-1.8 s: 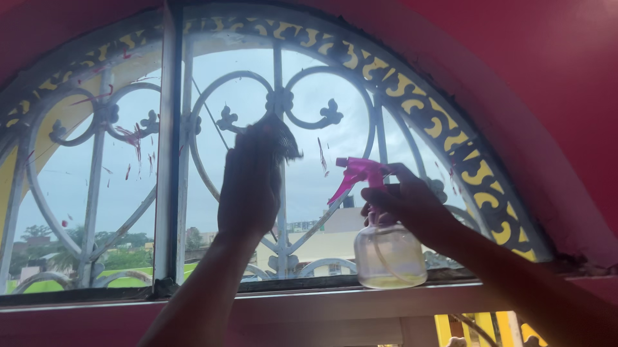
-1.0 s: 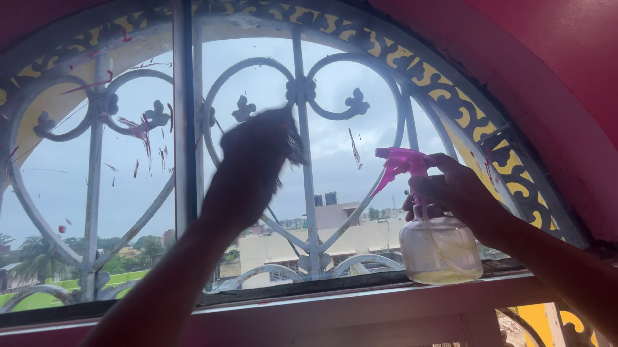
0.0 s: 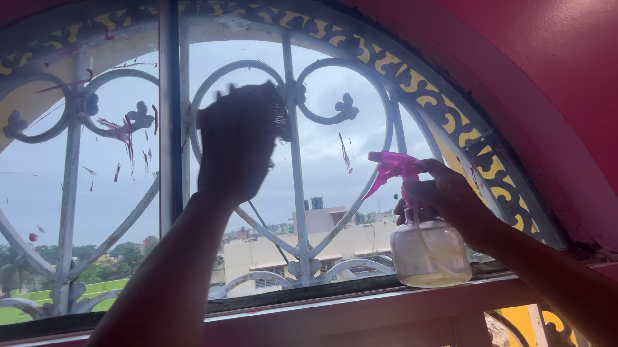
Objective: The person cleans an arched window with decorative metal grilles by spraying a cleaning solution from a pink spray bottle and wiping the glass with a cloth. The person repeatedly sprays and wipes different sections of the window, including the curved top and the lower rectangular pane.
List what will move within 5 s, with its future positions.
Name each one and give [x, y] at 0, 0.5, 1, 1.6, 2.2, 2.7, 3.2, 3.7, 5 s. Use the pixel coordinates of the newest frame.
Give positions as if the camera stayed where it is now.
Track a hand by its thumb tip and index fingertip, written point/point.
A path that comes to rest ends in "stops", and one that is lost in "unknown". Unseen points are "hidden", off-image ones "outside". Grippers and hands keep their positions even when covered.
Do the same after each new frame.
clear spray bottle with pink trigger: [425, 233] [424, 233] [424, 232] [428, 229] [450, 228] [451, 228] [448, 229] [452, 230] [445, 228]
dark mesh cleaning cloth: [255, 113] [246, 159] [243, 119] [271, 114] [301, 123] [301, 104] [339, 136] [359, 124] [373, 197]
left hand: [266, 131]/[271, 99] [249, 177]/[248, 144] [252, 140]/[237, 101] [280, 134]/[262, 97] [308, 143]/[295, 107] [309, 125]/[296, 94] [346, 152]/[348, 119] [372, 135]/[364, 107] [381, 234]/[394, 185]
right hand: [407, 186]/[404, 171] [405, 187]/[402, 175] [407, 184]/[403, 170] [413, 188]/[416, 168] [454, 197]/[435, 189] [449, 198]/[435, 190] [444, 201]/[434, 187] [461, 200]/[434, 192] [456, 223]/[446, 203]

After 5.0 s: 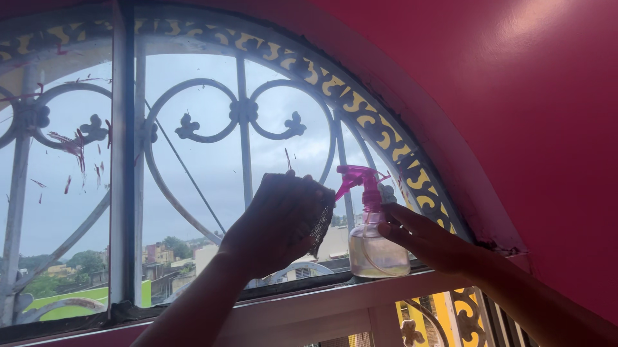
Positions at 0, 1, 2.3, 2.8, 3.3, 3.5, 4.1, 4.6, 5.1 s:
clear spray bottle with pink trigger: [377, 232] [376, 232] [377, 232] [376, 233] [378, 234] [377, 233] [399, 226] [406, 229] [413, 226]
dark mesh cleaning cloth: [307, 207] [279, 124] [217, 187] [310, 186] [315, 163] [314, 164] [309, 163] [299, 182] [300, 141]
left hand: [315, 239]/[324, 197] [294, 131]/[291, 124] [235, 211]/[235, 167] [324, 209]/[328, 178] [322, 182]/[333, 155] [320, 180]/[332, 153] [320, 181]/[323, 151] [309, 202]/[312, 174] [316, 152]/[314, 129]
right hand: [382, 228]/[381, 210] [383, 226]/[375, 225] [385, 227]/[376, 227] [382, 229]/[378, 228] [380, 224]/[380, 217] [381, 210]/[378, 214] [393, 207]/[381, 203] [401, 209]/[393, 208] [400, 206]/[405, 205]

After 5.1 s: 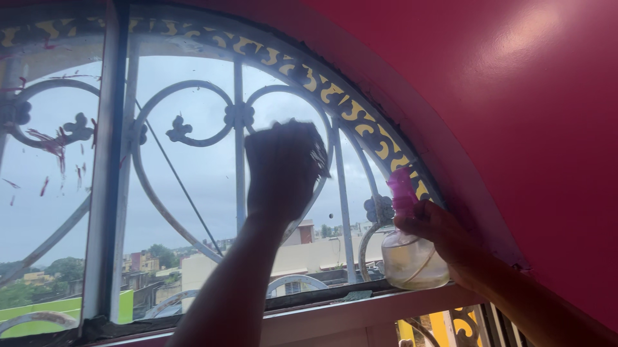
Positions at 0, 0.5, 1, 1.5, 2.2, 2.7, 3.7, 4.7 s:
dark mesh cleaning cloth: [298, 148] [330, 184] [348, 205] [323, 153] [223, 159] [258, 204] [308, 217] [325, 208]
left hand: [315, 160]/[314, 136] [340, 209]/[351, 175] [363, 240]/[362, 209] [347, 176]/[340, 143] [244, 173]/[238, 153] [282, 241]/[284, 190] [308, 232]/[320, 211] [325, 223]/[329, 205]

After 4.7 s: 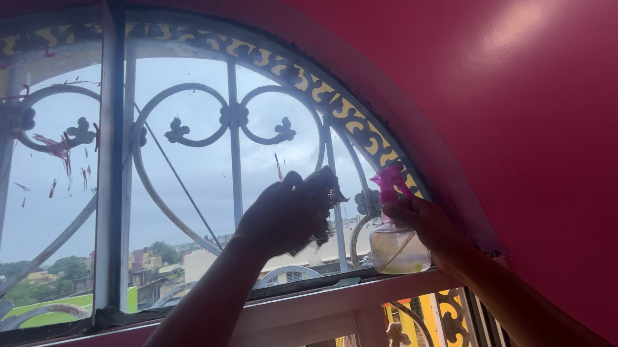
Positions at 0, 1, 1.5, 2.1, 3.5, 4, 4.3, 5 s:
dark mesh cleaning cloth: [317, 200] [312, 176] [335, 203] [235, 166] [222, 152] [198, 175] [272, 218] [268, 140]
left hand: [316, 215]/[320, 198] [324, 194]/[324, 168] [339, 234]/[349, 207] [255, 174]/[250, 158] [239, 156]/[234, 127] [219, 186]/[210, 176] [288, 248]/[291, 212] [273, 162]/[274, 151]
right hand: [389, 208]/[390, 213] [392, 206]/[392, 212] [388, 209]/[387, 212] [392, 211]/[391, 216] [401, 212]/[399, 206] [410, 211]/[406, 211] [411, 209]/[409, 197] [408, 206]/[408, 185]

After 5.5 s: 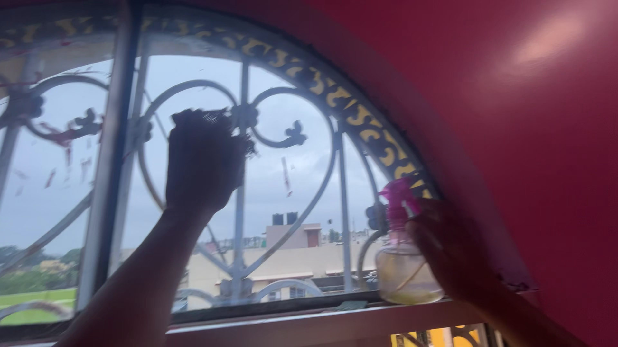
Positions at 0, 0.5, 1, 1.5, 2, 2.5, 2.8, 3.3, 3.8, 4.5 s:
dark mesh cleaning cloth: [216, 133] [299, 185] [287, 161] [292, 188] [276, 167] [245, 146] [254, 175] [336, 218] [340, 183] [239, 172]
left hand: [239, 145]/[228, 127] [316, 214]/[310, 195] [306, 176]/[300, 151] [311, 216]/[303, 181] [300, 187]/[286, 159] [264, 157]/[248, 133] [271, 195]/[258, 194] [350, 259]/[350, 215] [364, 205]/[357, 170] [243, 190]/[251, 154]
right hand: [415, 227]/[412, 217] [414, 228]/[407, 215] [407, 232]/[407, 226] [410, 263]/[409, 235] [412, 227]/[414, 204] [415, 227]/[416, 207] [416, 228]/[417, 210] [416, 231]/[412, 222] [416, 231]/[407, 223] [421, 228]/[415, 220]

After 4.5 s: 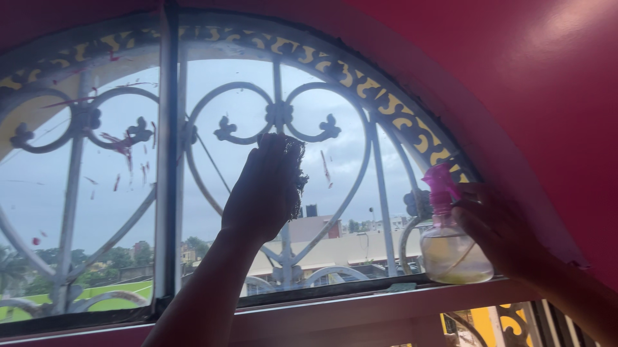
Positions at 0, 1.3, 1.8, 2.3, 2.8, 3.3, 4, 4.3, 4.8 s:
clear spray bottle with pink trigger: [452, 235] [447, 237] [443, 238] [437, 238] [443, 237] stops
dark mesh cleaning cloth: [285, 168] [254, 243] [384, 249] [386, 247] [236, 251] [235, 261] [394, 242] [387, 202] [305, 169]
left hand: [289, 184]/[295, 150] [261, 247]/[260, 241] [387, 255]/[387, 245] [390, 252]/[386, 241] [234, 239]/[232, 231] [234, 257]/[233, 247] [403, 245]/[396, 230] [398, 210]/[387, 194] [312, 182]/[305, 176]
right hand: [461, 212]/[452, 205] [456, 216]/[457, 194] [451, 219]/[445, 209] [445, 226]/[441, 214] [456, 219]/[453, 217] [459, 216]/[450, 222] [457, 220]/[451, 212] [456, 219]/[449, 217] [460, 218]/[451, 207]

